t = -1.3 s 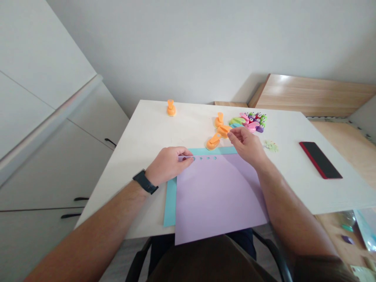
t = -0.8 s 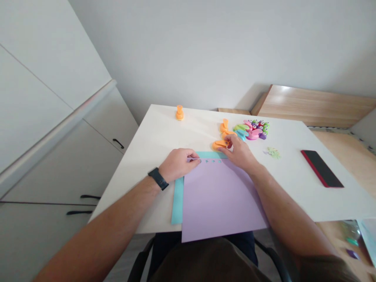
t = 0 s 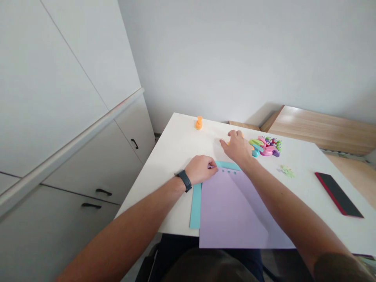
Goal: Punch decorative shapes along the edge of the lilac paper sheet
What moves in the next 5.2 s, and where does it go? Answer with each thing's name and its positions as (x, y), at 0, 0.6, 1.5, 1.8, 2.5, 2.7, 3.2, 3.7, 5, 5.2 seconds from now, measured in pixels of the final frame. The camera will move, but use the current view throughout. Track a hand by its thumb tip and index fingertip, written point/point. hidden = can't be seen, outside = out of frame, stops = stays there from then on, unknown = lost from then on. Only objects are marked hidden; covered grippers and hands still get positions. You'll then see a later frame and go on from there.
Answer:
lilac paper sheet: (238, 208) (231, 209) (243, 207) (241, 207) (244, 207) (245, 205) stops
orange craft punch with yellow base: (199, 124) (199, 124) (245, 149) (249, 157) (249, 162) (249, 164) (250, 170) stops
left hand: (218, 169)/(216, 170) (216, 169)/(216, 172) (219, 169)/(217, 171) (220, 169)/(218, 170) (223, 167)/(220, 168) stops
right hand: (222, 140)/(229, 136) (196, 122)/(202, 123) (248, 157)/(246, 142) (255, 157)/(248, 151) (254, 161)/(246, 157) (251, 163)/(245, 160) (252, 169)/(246, 165) stops

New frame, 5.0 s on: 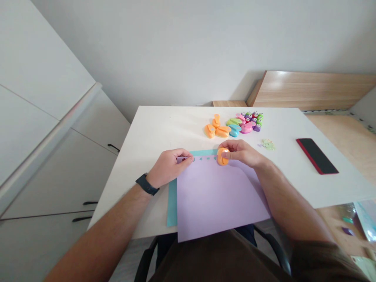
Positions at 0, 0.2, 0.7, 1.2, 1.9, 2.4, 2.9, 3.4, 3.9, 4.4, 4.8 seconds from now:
orange craft punch with yellow base: (223, 156) (222, 156) (223, 155) (223, 152) (229, 139) (222, 140) (205, 143) (205, 143) (205, 143) (205, 146) (206, 151)
left hand: (194, 159)/(193, 161) (194, 159)/(193, 161) (195, 159)/(193, 161) (195, 159)/(193, 161) (197, 166)/(197, 167) (201, 181)/(203, 181) stops
right hand: (222, 156)/(219, 153) (222, 155)/(219, 153) (222, 153)/(220, 153) (223, 151)/(220, 149) (232, 133)/(228, 136) (226, 137)/(225, 135) (224, 140)/(224, 140) (215, 146)/(214, 142) (209, 147)/(207, 140) (215, 152)/(210, 152) (209, 156)/(207, 146)

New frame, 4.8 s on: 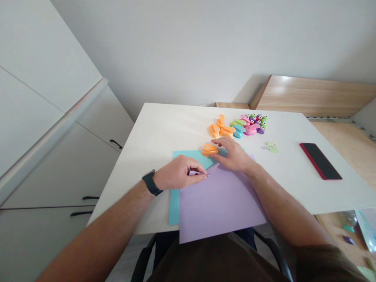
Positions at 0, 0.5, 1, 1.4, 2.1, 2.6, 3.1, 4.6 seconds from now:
orange craft punch with yellow base: (210, 150) (219, 140) (218, 142) (218, 142) (221, 139) stops
left hand: (206, 177)/(208, 179) (205, 178)/(207, 179) (205, 177)/(208, 179) (205, 178)/(207, 179) (202, 163)/(204, 158) (205, 150)/(206, 145) (221, 146)/(222, 144) (214, 146)/(215, 146)
right hand: (214, 155)/(212, 145) (220, 144)/(223, 139) (222, 143)/(224, 142) (222, 141)/(225, 143) (228, 137)/(225, 140) (227, 139)/(222, 140) stops

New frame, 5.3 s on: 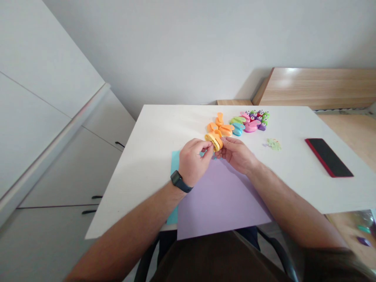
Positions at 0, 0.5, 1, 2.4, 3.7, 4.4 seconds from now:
orange craft punch with yellow base: (214, 141) (213, 141) (215, 142) (208, 148) (203, 144) (205, 145)
left hand: (210, 146)/(212, 148) (210, 147)/(210, 148) (211, 143)/(204, 135) (207, 140)/(207, 141) (200, 133)/(202, 137) (203, 136)/(203, 136)
right hand: (221, 139)/(216, 144) (220, 139)/(214, 144) (220, 140)/(215, 142) (213, 155)/(208, 150) (219, 163)/(218, 164) (274, 145)/(273, 147)

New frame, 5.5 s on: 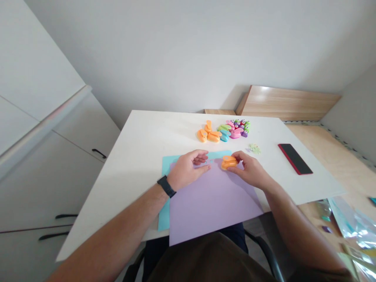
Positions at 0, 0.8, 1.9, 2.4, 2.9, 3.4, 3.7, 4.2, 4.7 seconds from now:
orange craft punch with yellow base: (230, 162) (229, 155) (228, 144) stops
orange craft punch: (202, 136) (202, 136) (202, 136) (202, 136) (202, 136) (201, 136) (199, 138) (195, 137) (194, 138)
orange craft punch: (214, 136) (214, 136) (214, 136) (214, 136) (214, 136) (210, 141) (209, 143) stops
orange craft punch: (208, 126) (208, 126) (208, 126) (208, 126) (208, 126) (205, 128) (201, 127) (197, 127) (197, 126)
green craft punch: (224, 128) (224, 128) (224, 128) (224, 128) (221, 129) (215, 131) (210, 133) (207, 136) (208, 135)
pink craft punch: (230, 125) (230, 125) (230, 125) (227, 124) (227, 125) (219, 125) (213, 128) stops
bunch of small googly-eyed punches: (241, 125) (241, 125) (238, 124) (236, 123) (230, 123) (219, 121) (212, 123) stops
left hand: (212, 167)/(210, 153) (210, 171)/(210, 160) (208, 169)/(208, 160) stops
right hand: (229, 168)/(231, 159) (229, 159)/(229, 154) (242, 112)/(240, 120) (239, 107)/(238, 113) (228, 111)/(229, 118) (219, 112)/(219, 118) (210, 112)/(211, 119) (211, 109)/(210, 116) (225, 126)/(228, 125)

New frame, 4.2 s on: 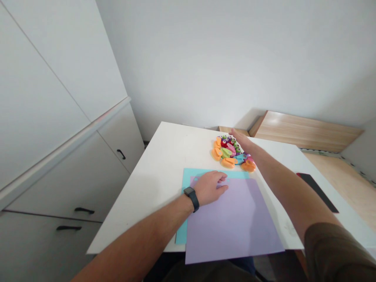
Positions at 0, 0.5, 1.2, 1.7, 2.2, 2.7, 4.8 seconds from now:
orange craft punch with yellow base: (248, 165) (248, 165) (248, 165) (248, 165) (245, 166) (238, 165) (202, 159)
orange craft punch: (217, 154) (217, 154) (217, 154) (217, 154) (217, 154) (213, 155) (178, 155)
orange craft punch: (229, 162) (229, 163) (229, 163) (229, 163) (229, 163) (226, 164) (194, 164)
orange craft punch: (218, 143) (218, 143) (218, 143) (218, 143) (218, 143) (215, 144) (184, 137)
green craft punch: (227, 154) (226, 152) (226, 152) (226, 152) (226, 152) (222, 153) (187, 153)
blue craft punch: (240, 159) (240, 158) (240, 158) (240, 158) (237, 157) (231, 154) (195, 149)
pink craft punch: (250, 159) (253, 158) (252, 157) (250, 158) (243, 154) hidden (204, 148)
pink craft punch: (231, 149) (231, 148) (231, 148) (231, 148) (231, 148) (225, 146) (191, 140)
bunch of small googly-eyed punches: (230, 142) (230, 142) (230, 142) (230, 142) (230, 142) (228, 141) (199, 137)
right hand: (232, 129)/(229, 135) (244, 146)/(246, 146) (245, 150)/(247, 152) (249, 147)/(244, 149) (245, 149)/(241, 149) (237, 145)/(233, 148) (226, 131)/(224, 133)

